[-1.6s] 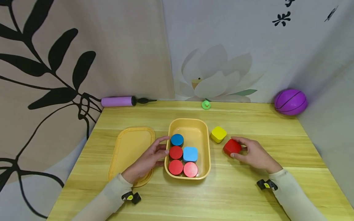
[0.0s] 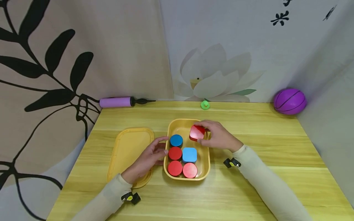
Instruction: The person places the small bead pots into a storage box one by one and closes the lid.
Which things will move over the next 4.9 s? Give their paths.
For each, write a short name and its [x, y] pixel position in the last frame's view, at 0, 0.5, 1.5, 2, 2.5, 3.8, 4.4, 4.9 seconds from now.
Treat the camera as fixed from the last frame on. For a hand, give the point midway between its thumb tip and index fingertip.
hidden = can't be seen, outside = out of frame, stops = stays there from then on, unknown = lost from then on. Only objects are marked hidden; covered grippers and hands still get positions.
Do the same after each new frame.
red square bead pot: [197, 133] [189, 139] [190, 142] stops
yellow square bead pot: [218, 134] [218, 134] [218, 134] [218, 134] [218, 134] [218, 135] [219, 130] [212, 124]
right hand: [193, 132] [184, 138] [184, 139] [195, 129] [210, 125] [215, 133] [217, 128] [209, 123]

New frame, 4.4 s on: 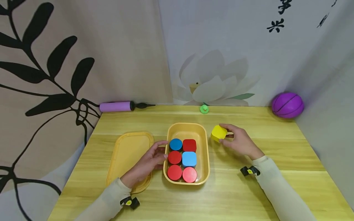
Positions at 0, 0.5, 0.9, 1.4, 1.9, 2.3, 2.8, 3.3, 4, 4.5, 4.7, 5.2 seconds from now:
yellow square bead pot: [218, 133] [211, 128] [198, 124] [187, 128] [183, 132] stops
left hand: [165, 148] [165, 148] [165, 148] [165, 148] [165, 148] [165, 148] [166, 148] [164, 148] [134, 154] [114, 158] [110, 159] [108, 165]
right hand: [216, 132] [208, 127] [195, 124] [183, 128] [181, 132] [181, 135] [181, 134] [179, 137] [143, 155] [132, 165] [132, 167] [139, 166]

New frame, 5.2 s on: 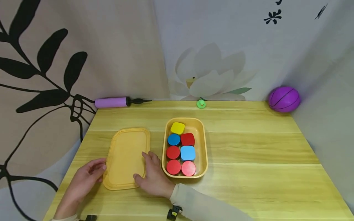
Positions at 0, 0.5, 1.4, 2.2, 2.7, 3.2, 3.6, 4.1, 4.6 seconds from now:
yellow storage box lid: [127, 158] [122, 163] [131, 148] [167, 140] [175, 121] [178, 126] [182, 138] [185, 144] [186, 147]
left hand: [104, 162] [101, 167] [105, 155] [140, 148] [154, 140] [154, 126] [154, 123] [158, 125] [162, 127]
right hand: [135, 162] [136, 160] [151, 146] [183, 119] [195, 108] [203, 125] [205, 140] [203, 155] [203, 159]

